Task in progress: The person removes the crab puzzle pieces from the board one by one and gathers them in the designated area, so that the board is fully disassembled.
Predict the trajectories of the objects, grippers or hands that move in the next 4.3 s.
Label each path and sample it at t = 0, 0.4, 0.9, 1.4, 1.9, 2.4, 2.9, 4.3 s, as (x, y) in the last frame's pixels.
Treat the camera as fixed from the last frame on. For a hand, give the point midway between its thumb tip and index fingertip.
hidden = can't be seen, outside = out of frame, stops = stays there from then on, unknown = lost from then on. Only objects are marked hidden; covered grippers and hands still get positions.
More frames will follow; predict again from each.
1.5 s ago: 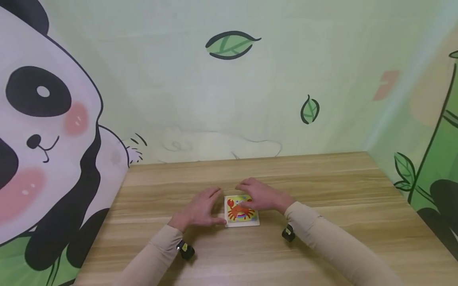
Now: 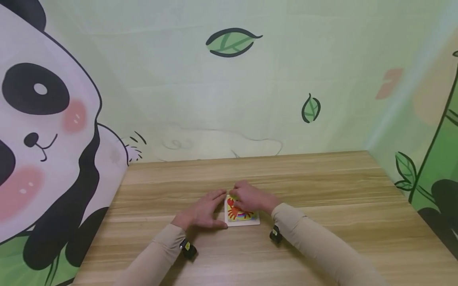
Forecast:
red crab claw puzzle piece: (231, 201) (231, 201) (231, 201) (231, 201) (232, 201) (232, 199) (233, 198) (244, 193)
right hand: (229, 196) (229, 196) (229, 196) (229, 195) (230, 195) (228, 196) (228, 196) (239, 190)

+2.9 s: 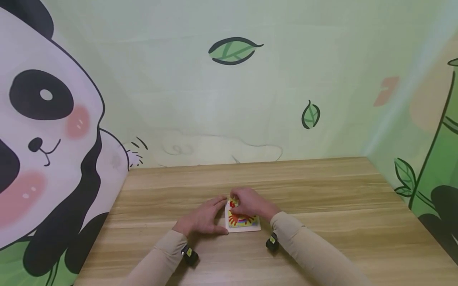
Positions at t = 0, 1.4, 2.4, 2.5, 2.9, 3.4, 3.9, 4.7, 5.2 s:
red crab claw puzzle piece: (233, 203) (245, 199) (263, 198) (265, 198) (273, 199) (280, 198) stops
right hand: (228, 201) (240, 195) (256, 196) (259, 196) (265, 196) (272, 195) (274, 194) stops

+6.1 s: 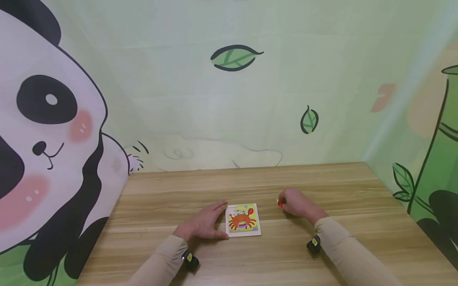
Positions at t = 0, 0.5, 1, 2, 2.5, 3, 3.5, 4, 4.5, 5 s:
right hand: (275, 201) (269, 195) (259, 193) (245, 198) (241, 200) (238, 203) stops

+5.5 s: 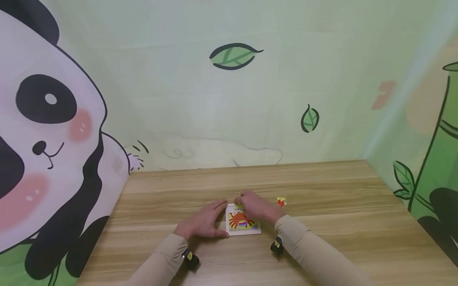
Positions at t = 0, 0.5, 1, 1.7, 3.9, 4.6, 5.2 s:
crab eyes puzzle piece: (239, 207) (239, 208) (240, 207) (242, 206) (245, 202) stops

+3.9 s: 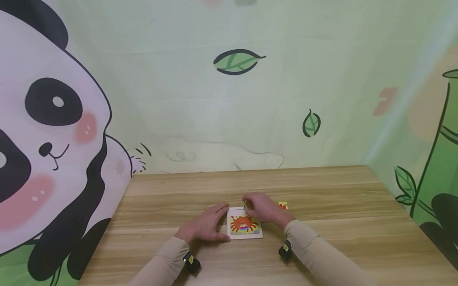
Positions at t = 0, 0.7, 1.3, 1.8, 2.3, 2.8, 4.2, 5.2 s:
crab eyes puzzle piece: (247, 206) (247, 205) (248, 204) (251, 203) (255, 203) (260, 202) (277, 202) (288, 204)
right hand: (240, 202) (240, 201) (242, 200) (245, 199) (250, 198) (254, 197) (270, 197) (281, 200)

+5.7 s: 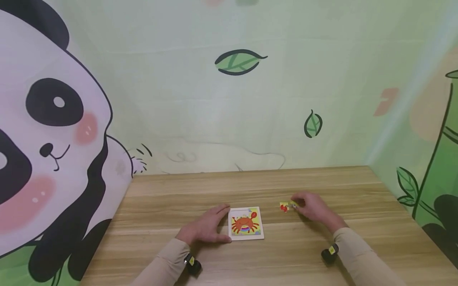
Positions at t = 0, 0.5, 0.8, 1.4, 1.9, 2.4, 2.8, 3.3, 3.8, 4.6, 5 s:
right hand: (285, 200) (285, 200) (286, 201) (288, 202) (288, 203) (286, 203) (286, 203) (286, 202) (281, 201) (270, 200) (263, 200)

